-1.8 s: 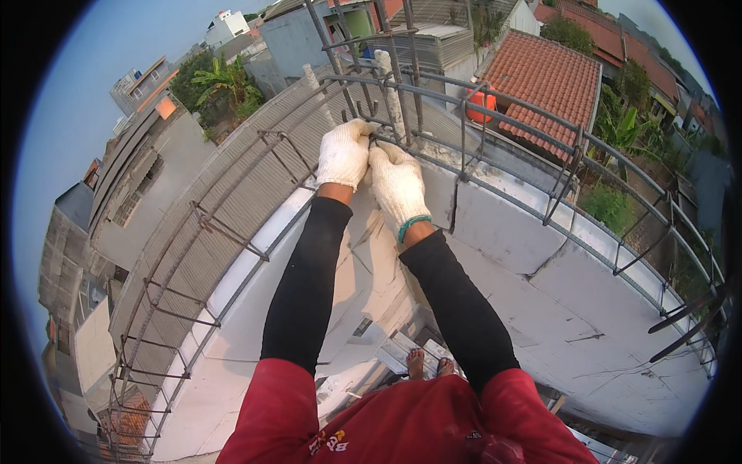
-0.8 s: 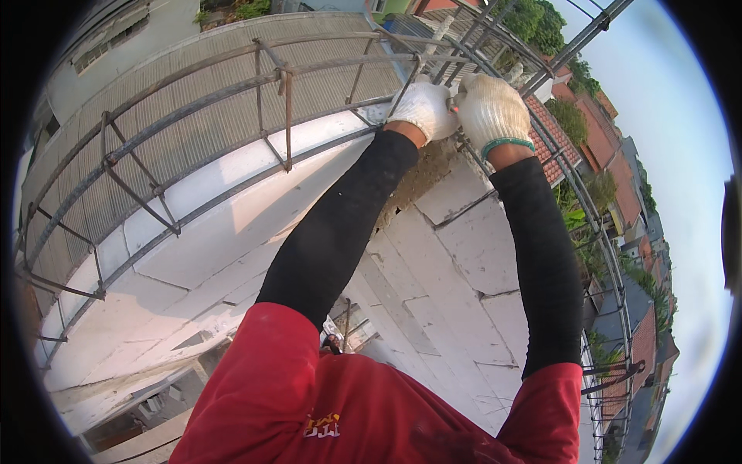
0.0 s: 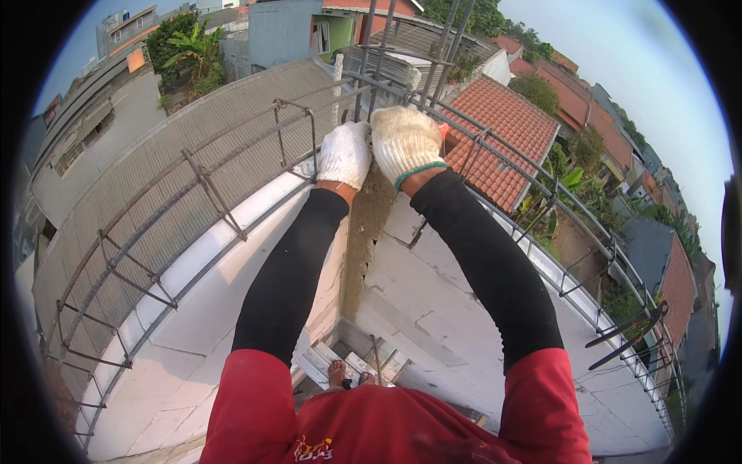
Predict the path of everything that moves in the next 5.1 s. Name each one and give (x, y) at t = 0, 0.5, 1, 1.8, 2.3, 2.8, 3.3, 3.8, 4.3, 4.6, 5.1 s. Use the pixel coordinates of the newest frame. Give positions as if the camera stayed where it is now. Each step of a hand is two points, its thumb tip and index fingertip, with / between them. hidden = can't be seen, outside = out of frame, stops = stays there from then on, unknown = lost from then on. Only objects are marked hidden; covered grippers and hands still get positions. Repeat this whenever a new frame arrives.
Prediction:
long-handled steel pincers: (630, 334) (630, 334) (630, 334) hidden (530, 343) (488, 323) (512, 245) (376, 112) (362, 114) (359, 122) (360, 126)
left hand: (363, 137)/(364, 135) (364, 137)/(365, 131) (362, 142)/(362, 129) (375, 143)/(368, 124) (386, 131)/(381, 122) (377, 134)/(376, 131) (382, 147)/(368, 110) (421, 179)/(413, 174) (422, 163)/(432, 154) (422, 163)/(430, 164) (412, 158)/(424, 158)
right hand: (375, 134)/(380, 127) (415, 183)/(431, 149) (648, 311)/(667, 314) unknown

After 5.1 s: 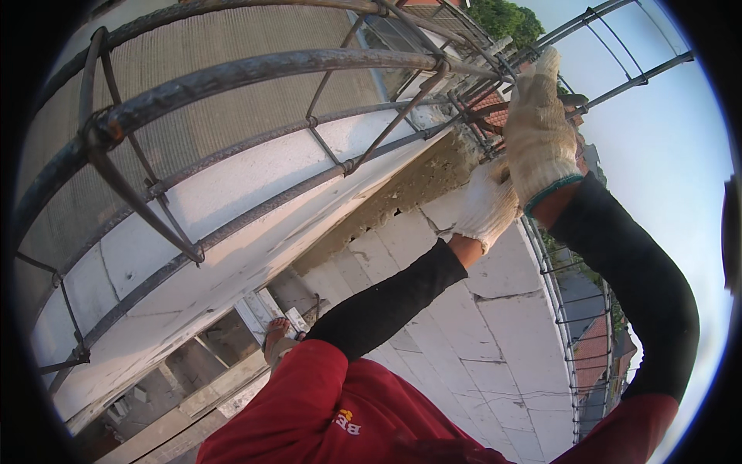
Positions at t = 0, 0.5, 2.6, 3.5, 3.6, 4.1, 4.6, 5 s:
long-handled steel pincers: (499, 115) (498, 119) (515, 121) (513, 120) (515, 115) (495, 110) (514, 118) (516, 114)
left hand: (526, 171)/(531, 176) (493, 142)/(511, 148) (507, 129)/(517, 139) (503, 126)/(525, 136) (506, 125)/(527, 136) (498, 96)/(519, 110) (504, 150)/(521, 170) (496, 101)/(530, 119)
right hand: (512, 99)/(519, 95) (526, 127)/(519, 103) (549, 142)/(548, 146) (553, 137)/(562, 128) (546, 137)/(563, 137) (547, 119)/(539, 97) (541, 129)/(557, 127) (529, 131)/(550, 137)

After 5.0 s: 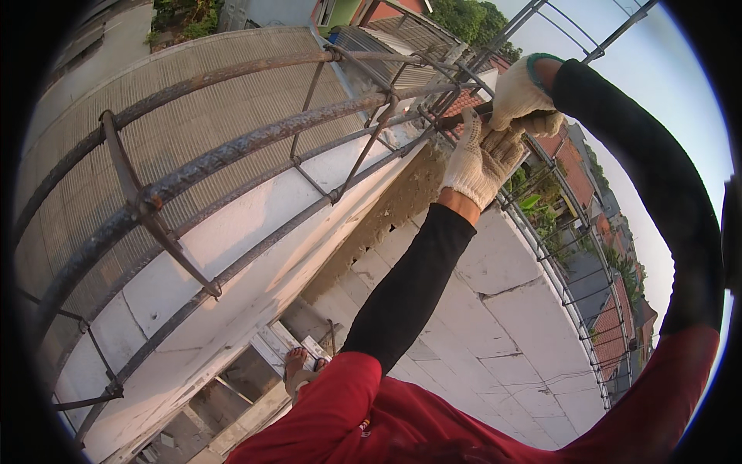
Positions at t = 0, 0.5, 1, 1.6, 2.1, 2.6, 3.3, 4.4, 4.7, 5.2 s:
long-handled steel pincers: (481, 114) (456, 116) (478, 109) (473, 115) (449, 114) (478, 117) (487, 124) (492, 142) (475, 174) (427, 182)
left hand: (461, 105)/(497, 116) (452, 99)/(489, 108) (454, 127)/(479, 143) (460, 112)/(493, 115) (464, 87)/(490, 90) (476, 106)/(502, 117) (461, 118)/(476, 135) (473, 129)/(484, 143) (451, 155)/(456, 155) (407, 153)/(418, 160)
right hand: (497, 127)/(518, 129) (497, 89)/(478, 72) (526, 108)/(525, 97) (511, 106)/(506, 90) (505, 97)/(493, 80) (505, 137)/(521, 140) (517, 147)/(525, 148) (518, 166)/(525, 176) (476, 206)/(470, 214) (419, 223)/(415, 221)

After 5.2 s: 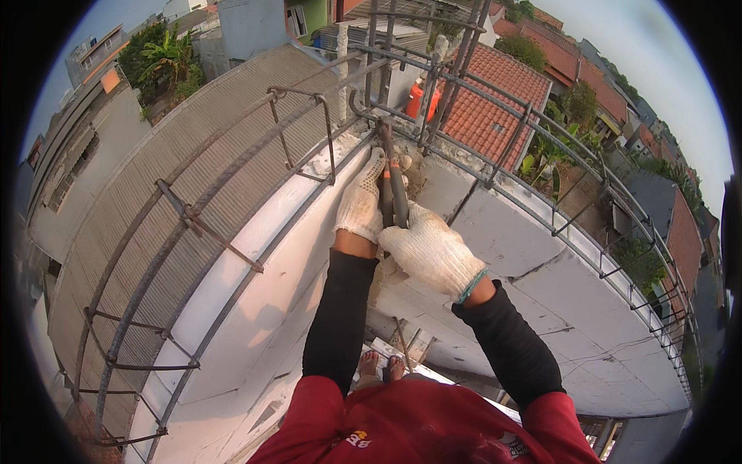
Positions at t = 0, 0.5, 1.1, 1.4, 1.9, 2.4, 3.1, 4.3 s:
long-handled steel pincers: (392, 186) (407, 264) (458, 317) (459, 320) (460, 328) (461, 327) (469, 330) (474, 341)
left hand: (373, 157)/(389, 158) (363, 167)/(376, 165) (362, 140)/(369, 140) (346, 141)/(348, 135) (350, 112)/(361, 105) (340, 105)/(353, 101) (380, 116)/(368, 115) (347, 117)/(336, 114)
right hand: (392, 235)/(396, 230) (427, 323)/(407, 289) (462, 360)/(446, 337) (464, 362)/(453, 355) (463, 365)/(453, 353) (462, 362)/(452, 355) (470, 363)/(463, 342) (473, 374)/(469, 350)

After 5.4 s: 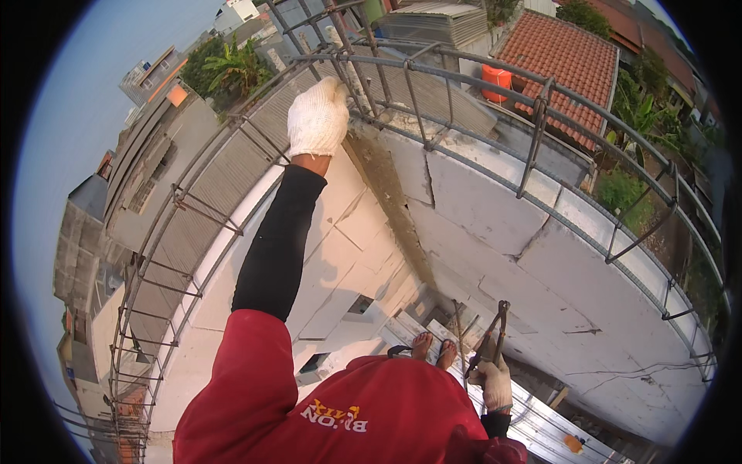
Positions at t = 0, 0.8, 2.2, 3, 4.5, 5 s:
long-handled steel pincers: (493, 336) (650, 369) (701, 301) (688, 305) stops
left hand: (336, 101)/(332, 100) (368, 192)/(401, 189) (412, 267)/(427, 274) (431, 277)/(443, 282) (434, 329)/(439, 312) (441, 317)/(442, 317)
right hand: (483, 366)/(487, 347) (632, 372)/(635, 338) unknown

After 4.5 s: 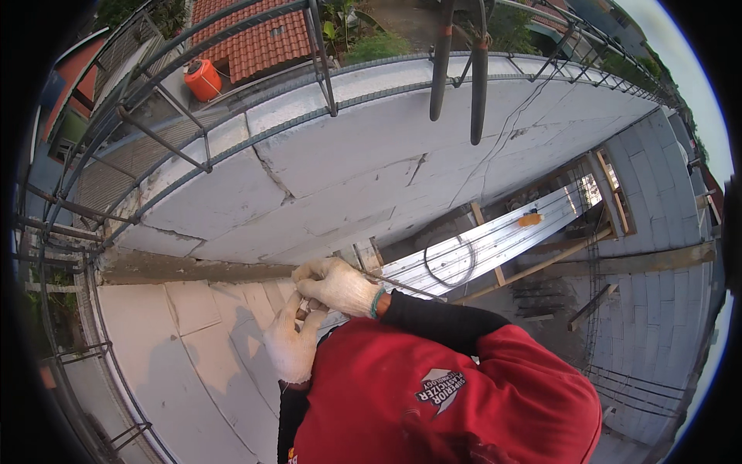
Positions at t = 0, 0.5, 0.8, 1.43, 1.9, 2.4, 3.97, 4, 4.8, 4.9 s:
short piece of thin tie wire: hidden hidden (311, 273) (307, 284) (305, 282) (304, 283) (264, 273) (263, 275) (249, 264) (252, 303)
left hand: (312, 311)/(300, 296) (307, 297)/(310, 295) (304, 291)/(319, 296) (296, 301)/(300, 286) (296, 296)/(297, 293) (304, 304)/(312, 299) (284, 289)/(296, 288) (283, 290)/(294, 288) (275, 312)/(268, 293) (259, 316)/(248, 296)
right hand: (301, 287)/(299, 284) (316, 279)/(313, 255) (327, 286)/(306, 267) (327, 296)/(335, 302) (320, 276)/(307, 253) (317, 275)/(319, 271) (267, 268)/(268, 281) (267, 267)/(268, 281) (255, 288)/(258, 288) (264, 306)/(263, 298)

